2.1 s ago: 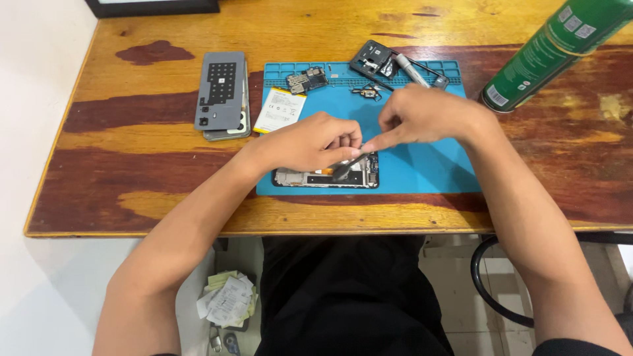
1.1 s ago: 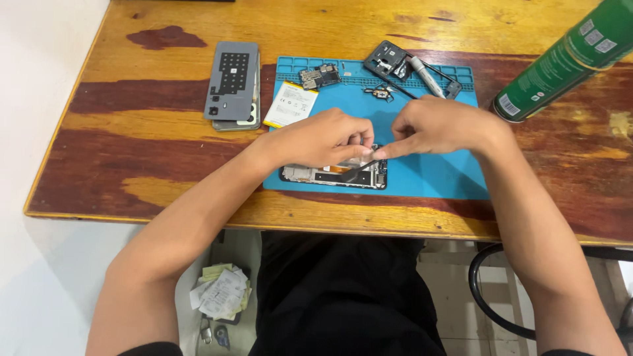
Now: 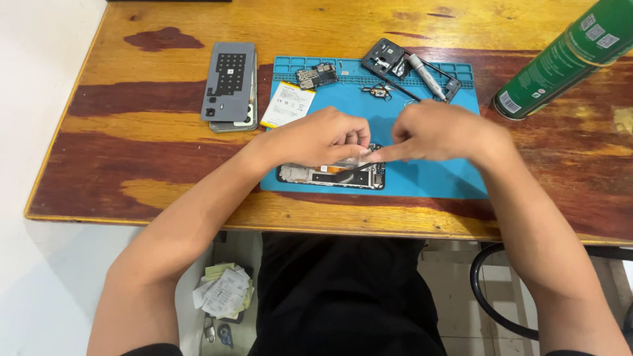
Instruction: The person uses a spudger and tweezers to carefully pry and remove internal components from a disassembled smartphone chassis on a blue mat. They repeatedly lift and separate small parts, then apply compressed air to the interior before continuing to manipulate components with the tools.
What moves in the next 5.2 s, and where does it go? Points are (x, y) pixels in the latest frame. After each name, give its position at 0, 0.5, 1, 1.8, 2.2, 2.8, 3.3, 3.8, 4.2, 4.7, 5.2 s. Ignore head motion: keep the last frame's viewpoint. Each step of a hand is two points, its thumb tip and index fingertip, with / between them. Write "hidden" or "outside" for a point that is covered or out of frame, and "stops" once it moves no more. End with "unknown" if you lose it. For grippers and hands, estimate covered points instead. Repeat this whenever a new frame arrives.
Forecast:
black-handled cleaning brush: (369, 163) (359, 164) (359, 165) (353, 165) (359, 165) (354, 165) (356, 165) (375, 161) (385, 160) (395, 154) (381, 160)
right hand: (370, 164)/(416, 160) (362, 166)/(402, 155) (364, 164)/(405, 159) (355, 166)/(394, 157) (368, 165)/(407, 155) (362, 167)/(403, 157) (364, 165)/(407, 156) (382, 162)/(421, 151) (393, 159)/(434, 148) (403, 152)/(446, 147) (388, 157)/(431, 149)

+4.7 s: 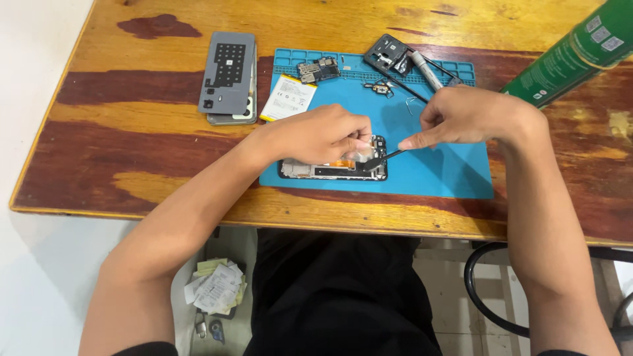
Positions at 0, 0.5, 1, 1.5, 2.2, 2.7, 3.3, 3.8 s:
open smartphone chassis: (333, 162) (337, 161) (336, 162) (334, 163) (335, 160) (337, 154) (342, 149) (342, 152)
black-handled cleaning brush: (397, 152) (383, 158) (362, 160) (368, 160) (354, 159) (388, 145) (382, 140) (386, 136)
left hand: (365, 148)/(357, 147) (369, 147)/(360, 146) (367, 146)/(361, 147) (364, 148)/(358, 146) (361, 142)/(364, 140) (370, 130)/(363, 129) (368, 123)/(364, 118) (369, 126)/(362, 123)
right hand: (405, 151)/(449, 146) (391, 155)/(434, 148) (374, 158)/(419, 155) (373, 160)/(417, 154) (358, 158)/(377, 152) (397, 145)/(435, 139) (387, 141)/(427, 137) (394, 138)/(439, 132)

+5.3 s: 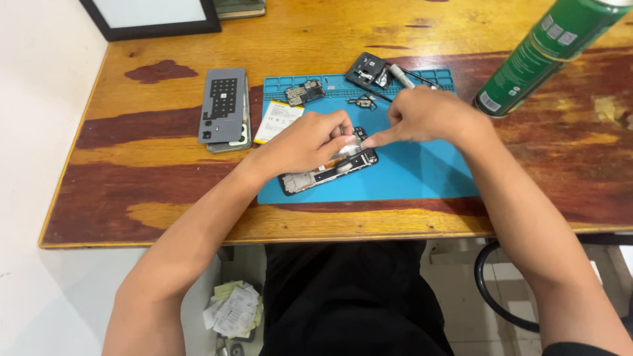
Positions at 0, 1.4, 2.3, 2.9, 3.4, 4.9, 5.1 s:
black-handled cleaning brush: (363, 149) (364, 149) (362, 158) (375, 150) (373, 154) (364, 156) (377, 150)
right hand: (368, 153)/(412, 140) (375, 148)/(413, 138) (369, 158)/(405, 144) (379, 150)/(417, 138) (380, 155)/(417, 141) (369, 156)/(410, 143) (380, 151)/(425, 135)

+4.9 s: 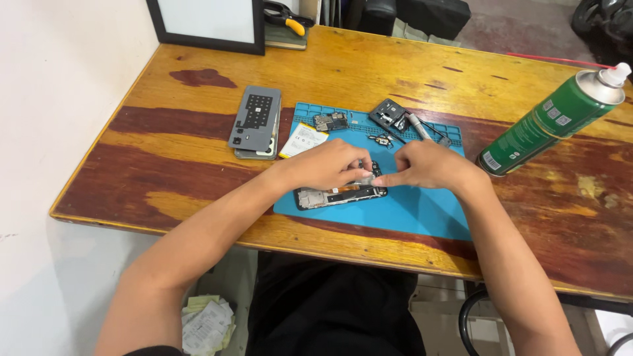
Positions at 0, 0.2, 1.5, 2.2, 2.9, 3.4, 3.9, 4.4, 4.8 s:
open smartphone chassis: (339, 187) (339, 187) (338, 188) (341, 189) (346, 185) (351, 185) (349, 186) (370, 196) (384, 195)
black-handled cleaning brush: (374, 185) (387, 181) (390, 183) (386, 194) (372, 188) (374, 147) (373, 154) (383, 160) (383, 139)
left hand: (367, 176)/(368, 170) (365, 176)/(364, 174) (370, 181)/(363, 180) (349, 207)/(361, 196) (345, 207)/(355, 192) (349, 212)/(346, 199) (344, 208)/(344, 195) (348, 207)/(349, 201) (352, 193)/(356, 188)
right hand: (380, 186)/(417, 180) (390, 182)/(431, 175) (395, 184)/(431, 177) (393, 213)/(379, 198) (379, 196)/(378, 192) (368, 162)/(374, 156) (374, 200)/(368, 165) (384, 194)/(406, 188) (380, 156)/(371, 143)

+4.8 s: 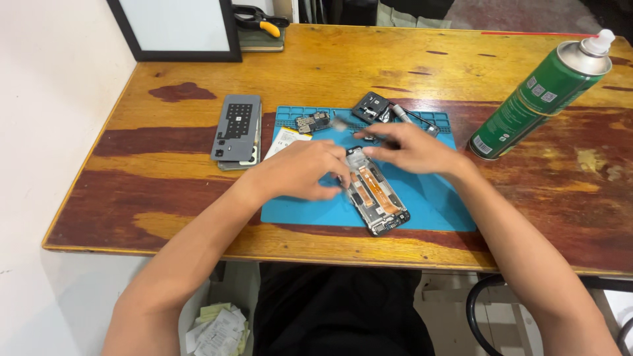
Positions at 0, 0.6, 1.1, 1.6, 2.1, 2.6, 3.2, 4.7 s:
open smartphone chassis: (373, 192) (371, 195) (364, 193) (367, 187) (365, 182) stops
black-handled cleaning brush: (368, 134) (362, 150) (375, 155) (375, 162) (367, 169) (376, 157) (403, 133) (395, 134)
left hand: (340, 193)/(343, 188) (357, 222)/(351, 176) (358, 212)/(336, 173) (336, 213)/(349, 164) (335, 211)/(356, 170) (350, 219)/(362, 171) (350, 216)/(363, 169) (350, 209)/(357, 166)
right hand: (366, 152)/(356, 140) (366, 165)/(381, 151) (383, 164)/(412, 166) (375, 175)/(378, 179) (385, 177)/(370, 164) (387, 165)/(396, 164) (380, 160)/(377, 155) (372, 161)/(371, 162)

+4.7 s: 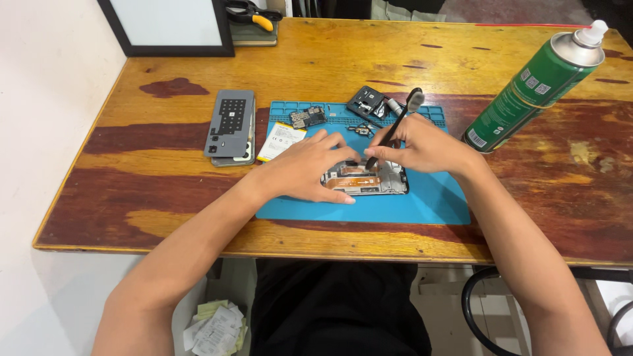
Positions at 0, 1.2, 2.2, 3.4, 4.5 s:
black-handled cleaning brush: (393, 130) (356, 181) (343, 182) (334, 188) (328, 188)
left hand: (348, 206)/(354, 162) (343, 209)/(356, 168) (341, 208)/(346, 176) (324, 208)/(342, 180) (327, 207)/(345, 178)
right hand: (370, 157)/(368, 158) (368, 196)/(362, 183) (361, 188)/(357, 184) (357, 191)/(354, 186) (350, 194)/(351, 187)

